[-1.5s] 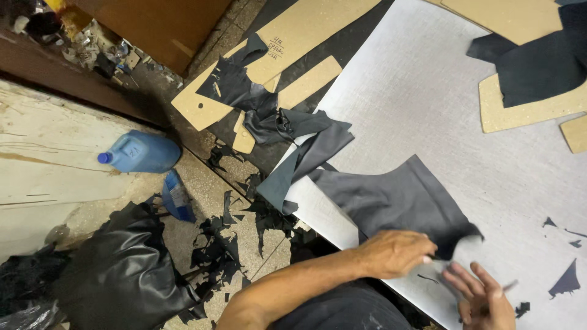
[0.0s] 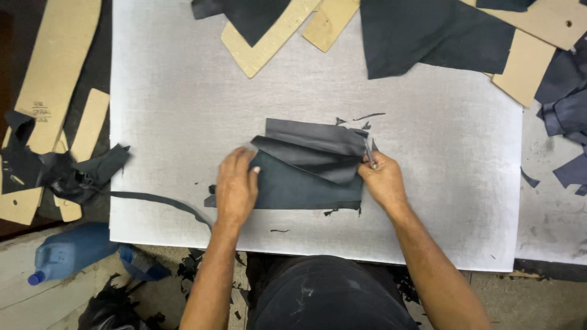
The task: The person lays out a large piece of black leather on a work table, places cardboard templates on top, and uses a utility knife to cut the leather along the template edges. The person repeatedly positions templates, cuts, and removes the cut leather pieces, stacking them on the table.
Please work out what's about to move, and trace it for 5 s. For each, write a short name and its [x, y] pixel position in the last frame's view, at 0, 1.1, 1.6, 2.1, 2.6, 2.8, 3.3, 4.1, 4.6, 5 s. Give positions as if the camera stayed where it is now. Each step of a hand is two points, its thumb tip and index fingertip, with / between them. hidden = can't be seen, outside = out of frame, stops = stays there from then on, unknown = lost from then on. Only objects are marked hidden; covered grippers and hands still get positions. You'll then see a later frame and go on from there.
metal utility knife: [371, 152] outside outside outside outside outside [521, 106] outside outside outside
cut leather panel with grey-blue back: [307, 165] outside stops
small black leather piece: hidden outside [575, 5] stops
left hand: [262, 168]/[257, 152] outside [354, 81]/[344, 57] [352, 78]/[343, 57] [341, 82]/[334, 62] [341, 79]/[335, 60] [362, 69]/[358, 46] [359, 70]/[355, 47] [361, 76]/[357, 52] [364, 80]/[359, 57]
right hand: [359, 167]/[360, 167] outside outside outside outside outside [545, 112]/[544, 100] outside outside outside

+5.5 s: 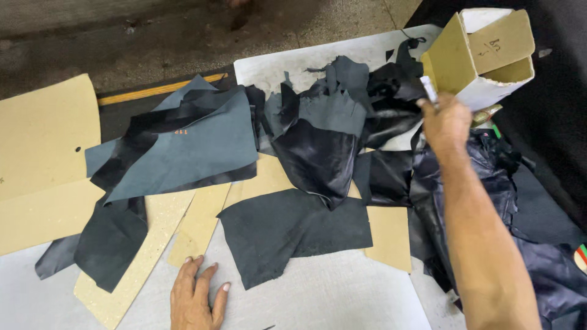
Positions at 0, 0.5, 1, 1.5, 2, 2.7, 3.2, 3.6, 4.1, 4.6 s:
metal utility knife: [429, 90] [444, 258] outside outside outside outside outside outside outside outside
long ragged black leather piece: [396, 96] [550, 181] outside outside outside outside outside outside outside outside
left hand: [225, 282]/[213, 264] [225, 276]/[213, 258] [326, 321]/[326, 292] outside outside outside outside outside outside outside
right hand: [419, 100]/[434, 104] outside outside outside outside outside outside outside outside outside

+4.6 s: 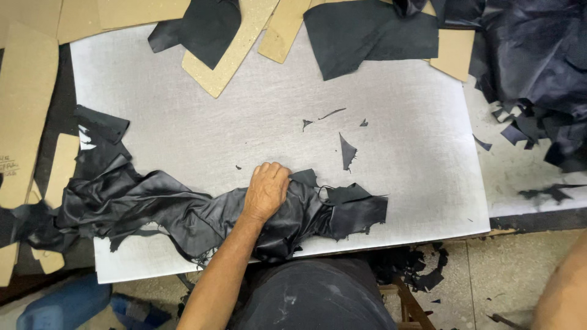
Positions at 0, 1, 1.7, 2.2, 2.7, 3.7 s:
metal utility knife: [430, 181] [384, 183] [375, 208] [370, 188] [353, 178] [321, 161]
long ragged black leather piece: [216, 215] [221, 211] [249, 195] [238, 210] [221, 42] [268, 90]
left hand: [289, 180]/[289, 173] [302, 157]/[297, 157] [213, 221]/[205, 226] [179, 228]/[180, 229] [125, 68]/[89, 81] [204, 115]/[186, 112]
right hand: [556, 162]/[580, 167] [382, 193]/[391, 198] [363, 210]/[365, 208] [357, 195]/[357, 200] [417, 50]/[418, 61] [333, 168]/[326, 153]

